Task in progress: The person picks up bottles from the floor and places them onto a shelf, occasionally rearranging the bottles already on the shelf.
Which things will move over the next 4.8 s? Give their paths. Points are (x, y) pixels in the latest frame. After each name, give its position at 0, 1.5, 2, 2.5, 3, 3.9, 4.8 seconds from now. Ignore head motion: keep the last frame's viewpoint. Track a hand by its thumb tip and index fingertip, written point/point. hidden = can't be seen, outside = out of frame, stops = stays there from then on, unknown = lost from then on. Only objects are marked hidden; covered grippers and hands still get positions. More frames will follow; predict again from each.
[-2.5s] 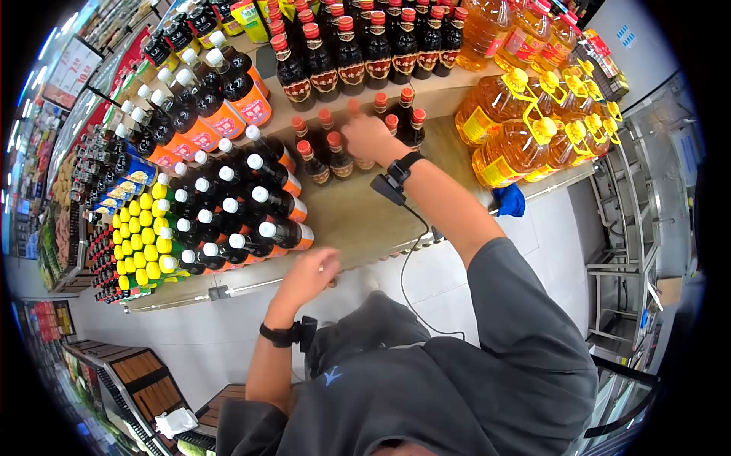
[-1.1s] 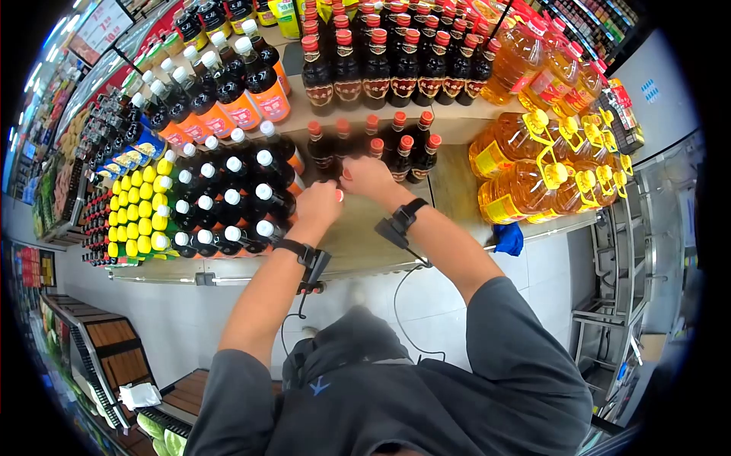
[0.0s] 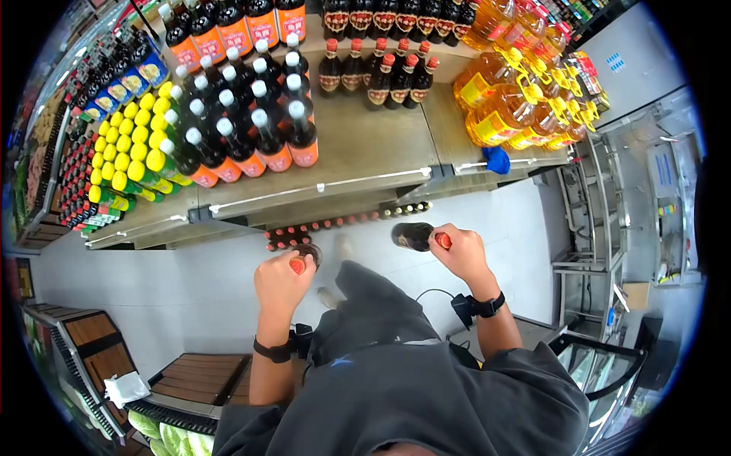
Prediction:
dark sauce bottle with red cap: (306, 256) (332, 270) (325, 263) (318, 248) (314, 240) stops
dark sauce bottle with red cap: (416, 236) (380, 246) (343, 247) (330, 240) stops
left hand: (309, 258)/(299, 258) (326, 273)/(329, 281) (330, 268)/(335, 270) (323, 248)/(328, 251) (318, 238)/(324, 240) (313, 249)/(319, 252) (232, 263)/(235, 258)
right hand: (433, 241)/(440, 236) (391, 253)/(391, 251) (350, 247)/(356, 250) (334, 239)/(338, 242) (329, 235)/(331, 237) (338, 235)/(341, 236) (354, 190)/(350, 191)

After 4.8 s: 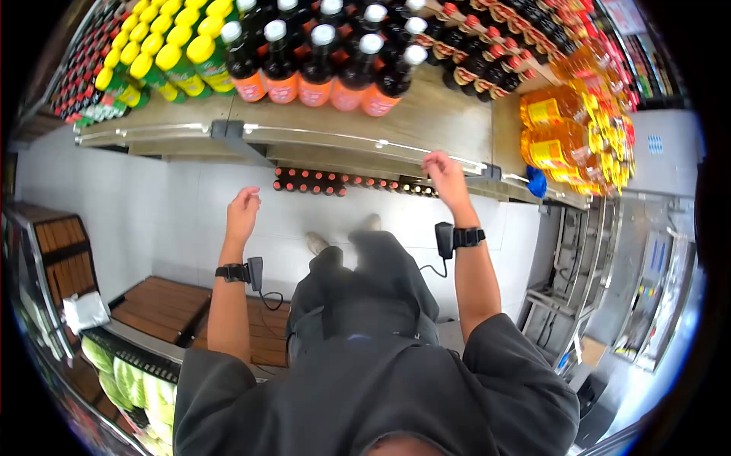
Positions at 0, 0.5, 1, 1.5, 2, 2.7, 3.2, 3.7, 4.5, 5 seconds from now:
dark sauce bottle with red cap: (468, 68) (468, 68) (468, 68) (467, 69) (453, 73) (424, 193) (358, 255) (390, 246) (379, 228) (358, 206)
dark sauce bottle with red cap: (488, 78) (488, 78) (488, 78) (480, 80) (514, 136) (510, 239) (462, 266) (460, 254) (407, 238) (384, 232)
left hand: (255, 198)/(258, 192) (303, 188)/(305, 182) (446, 139)/(444, 131) (512, 62)/(512, 48) (499, 69)/(489, 66) (469, 185)/(457, 180) (382, 263)/(370, 262) (410, 252)/(402, 249) (384, 232)/(378, 236) (359, 207)/(359, 208)
right hand: (429, 163)/(424, 162) (502, 164)/(500, 159) (531, 66)/(533, 60) (512, 78)/(517, 74) (555, 140)/(558, 141) (543, 243)/(549, 245) (488, 277)/(490, 273) (480, 262)/(480, 260) (419, 243)/(418, 248) (389, 233)/(382, 239)

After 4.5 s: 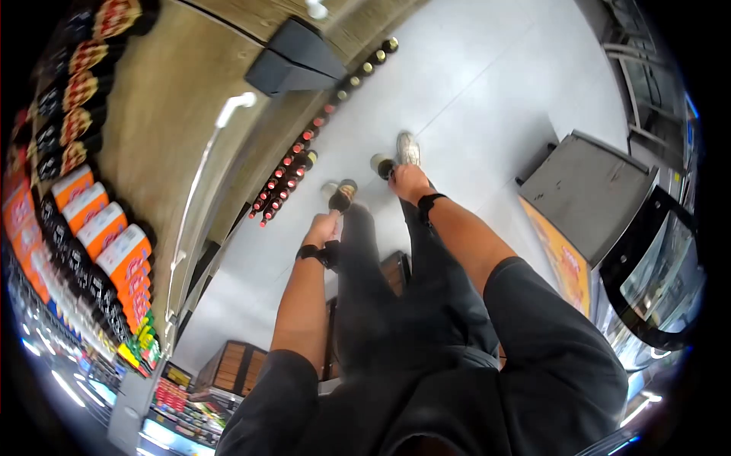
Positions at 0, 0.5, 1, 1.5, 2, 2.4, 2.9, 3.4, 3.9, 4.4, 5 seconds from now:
dark sauce bottle with red cap: (342, 197) (325, 165) (321, 153) (317, 150) (313, 149) (311, 152) stops
dark sauce bottle with red cap: (385, 168) (375, 158) (344, 146) (334, 143) (327, 138) (327, 136) (323, 143) stops
left hand: (339, 213)/(336, 226) (322, 173)/(321, 178) (314, 158)/(318, 162) (310, 155)/(313, 159) (308, 153)/(311, 156) (307, 152)/(313, 155) (300, 161)/(318, 161) (318, 176)/(323, 176) (224, 280)/(225, 271) (206, 310)/(206, 302) (68, 247)/(66, 229)
right hand: (392, 177)/(400, 178) (374, 165)/(374, 177) (345, 165)/(345, 166) (333, 150)/(336, 160) (321, 145)/(324, 155) (318, 142)/(322, 150) (320, 159)/(329, 160) (387, 191)/(387, 193) (318, 225)/(315, 217) unknown

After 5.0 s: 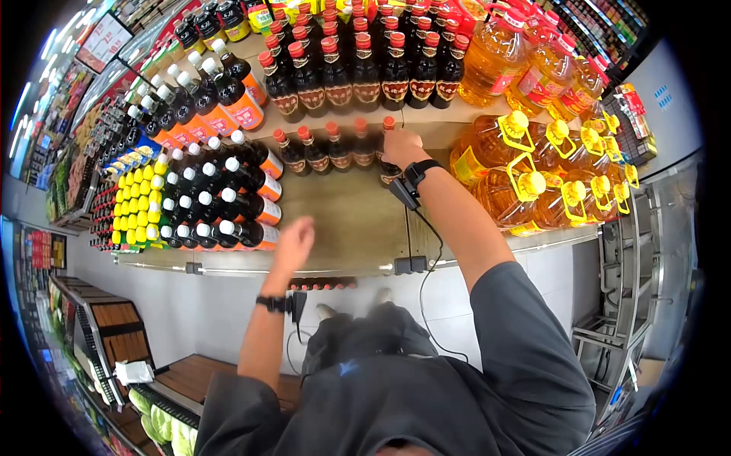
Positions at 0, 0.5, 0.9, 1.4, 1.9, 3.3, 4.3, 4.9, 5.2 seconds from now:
dark sauce bottle with red cap: (291, 153) (292, 155) (295, 176) (288, 275) (270, 349) (358, 295) (359, 284) stops
dark sauce bottle with red cap: (391, 166) (398, 173) (400, 178) (397, 207) (398, 343) (374, 283) stops
left hand: (310, 231)/(309, 221) (286, 143)/(280, 129) (291, 162)/(280, 165) (260, 271)/(256, 271) (260, 346)/(256, 346) (361, 298)/(363, 302) (367, 282)/(369, 285) (370, 287)/(365, 286) (366, 303)/(367, 300)
right hand: (383, 156)/(392, 147) (396, 166)/(400, 159) (399, 178)/(406, 171) (408, 209)/(413, 198) (428, 363)/(432, 357) (382, 284)/(382, 287) (375, 279)/(375, 283) (371, 282)/(373, 284) (380, 300)/(383, 303)

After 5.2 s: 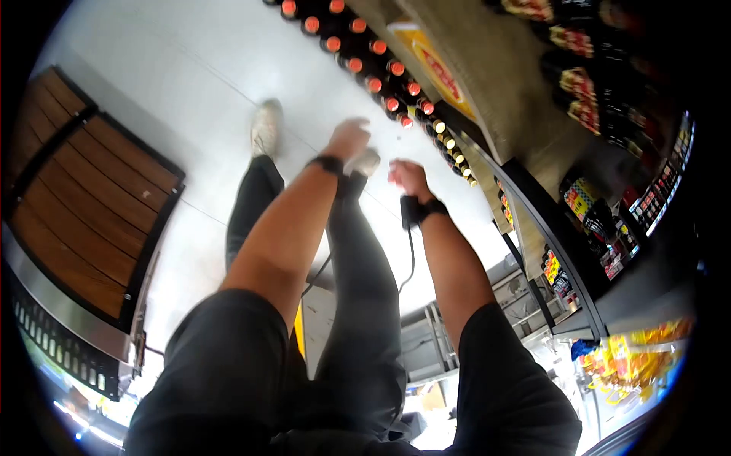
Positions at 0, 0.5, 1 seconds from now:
left hand: (363, 138)/(366, 132) (303, 279)/(308, 270) unknown
right hand: (392, 160)/(389, 168) (394, 301)/(389, 288) outside/(517, 455)

